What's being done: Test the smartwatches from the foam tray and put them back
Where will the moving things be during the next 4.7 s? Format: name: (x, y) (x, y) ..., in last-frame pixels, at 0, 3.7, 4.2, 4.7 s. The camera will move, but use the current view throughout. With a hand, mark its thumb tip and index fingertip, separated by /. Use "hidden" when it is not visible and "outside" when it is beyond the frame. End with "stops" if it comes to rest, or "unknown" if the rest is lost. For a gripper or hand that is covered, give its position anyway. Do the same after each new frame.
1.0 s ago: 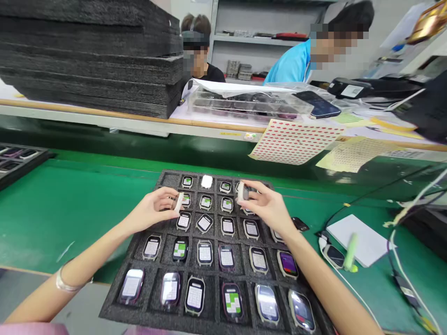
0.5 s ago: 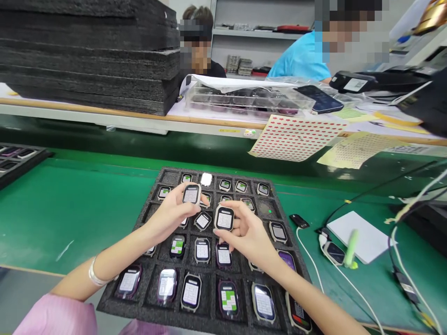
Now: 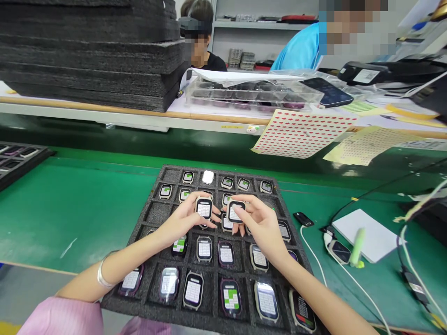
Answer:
silver smartwatch: (236, 211) (229, 222) (223, 225) (229, 220)
right hand: (234, 205)/(231, 198) (230, 239)/(228, 198) (226, 238)/(220, 203) (229, 230)/(225, 201)

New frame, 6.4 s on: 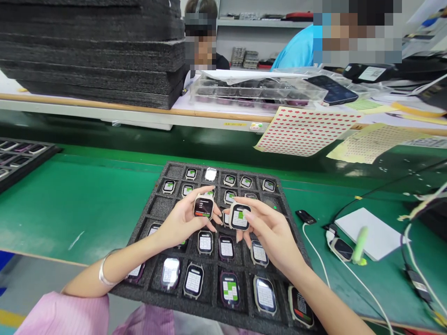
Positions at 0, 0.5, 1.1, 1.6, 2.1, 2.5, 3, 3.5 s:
silver smartwatch: (203, 207) (200, 208) (201, 207) (164, 203) hidden hidden hidden (164, 208)
silver smartwatch: (240, 216) (234, 217) (247, 212) (277, 206) stops
silver smartwatch: (187, 212) (187, 212) (187, 212) (187, 212) (187, 212) (187, 213) (208, 182) (216, 209)
silver smartwatch: (287, 228) (287, 228) (287, 228) (287, 228) (287, 228) (292, 215) (255, 205) (247, 217)
left hand: (216, 215)/(216, 187) (212, 215)/(213, 187) (214, 225)/(208, 183) (168, 211)/(170, 197) (179, 216)/(184, 207) (184, 218)/(190, 208) (209, 193)/(210, 175) (216, 219)/(221, 201)
right hand: (243, 211)/(233, 198) (237, 225)/(230, 197) (245, 222)/(244, 191) (276, 210)/(273, 195) (279, 235)/(278, 221) (284, 221)/(281, 203) (237, 212)/(244, 191) (241, 210)/(235, 202)

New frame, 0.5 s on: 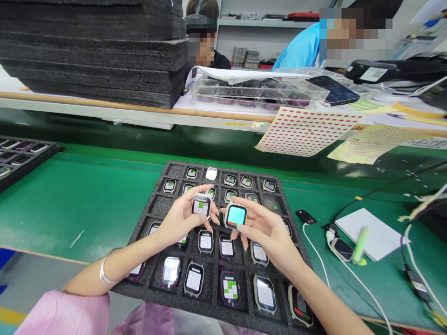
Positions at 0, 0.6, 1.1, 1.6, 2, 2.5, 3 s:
silver smartwatch: (201, 207) (202, 206) (164, 202) hidden hidden hidden (165, 207)
silver smartwatch: (235, 216) (248, 212) (277, 205) stops
silver smartwatch: (188, 211) (188, 211) (188, 211) (188, 211) (188, 212) (209, 181) (217, 208)
silver smartwatch: (286, 229) (286, 229) (286, 229) (286, 229) (292, 215) (256, 204) (248, 216)
left hand: (213, 214)/(214, 187) (215, 224)/(209, 182) (168, 210)/(170, 196) (179, 215)/(185, 206) (185, 217)/(191, 208) (210, 192)/(211, 175) (217, 218)/(222, 200)
right hand: (237, 224)/(231, 197) (246, 221)/(244, 191) (276, 210)/(273, 195) (279, 235)/(278, 221) (285, 220)/(281, 203) (238, 211)/(244, 191) (241, 209)/(236, 201)

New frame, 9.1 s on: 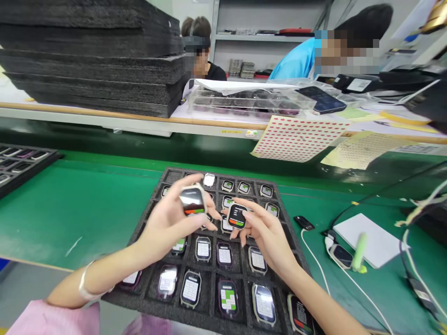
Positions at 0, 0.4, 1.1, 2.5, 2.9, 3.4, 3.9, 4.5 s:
silver smartwatch: (193, 201) (205, 208) (203, 208) (203, 213) stops
silver smartwatch: (237, 215) (236, 215) (235, 217) (238, 224) stops
left hand: (208, 212)/(204, 179) (214, 218)/(214, 188) (215, 220)/(212, 187) (211, 228)/(214, 194) (213, 228)/(213, 194) (216, 229)/(214, 195) stops
right hand: (242, 211)/(234, 199) (243, 209)/(234, 199) (242, 212)/(233, 201) (239, 220)/(232, 208) (236, 231)/(232, 204) (239, 225)/(232, 205) (242, 222)/(233, 207) (235, 231)/(232, 204)

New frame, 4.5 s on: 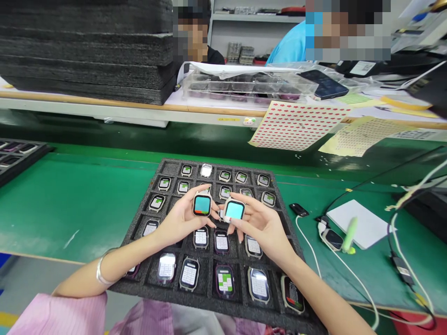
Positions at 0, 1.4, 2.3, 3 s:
silver smartwatch: (234, 210) hidden (276, 218) (276, 218)
silver smartwatch: hidden (203, 210) (201, 192) (205, 205)
silver smartwatch: hidden (248, 215) (231, 202) (235, 210)
left hand: (216, 218)/(213, 185) (196, 215)/(200, 206) (209, 201)/(208, 187) (210, 203)/(214, 188)
right hand: (233, 219)/(230, 193) (249, 221)/(246, 210) (225, 213)/(228, 190) (236, 203)/(229, 196)

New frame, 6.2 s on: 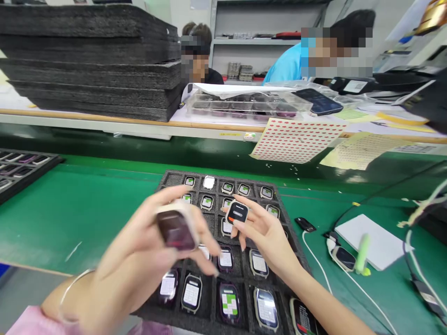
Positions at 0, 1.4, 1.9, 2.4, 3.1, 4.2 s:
silver smartwatch: (176, 229) hidden hidden hidden (201, 210) (202, 213)
silver smartwatch: (237, 213) (234, 225) (234, 225) (236, 222) (236, 221) (237, 226)
right hand: (236, 220)/(235, 194) (241, 219)/(230, 204) (241, 218)/(230, 204) (242, 216)/(231, 203) (242, 216)/(232, 203) (238, 221)/(231, 207)

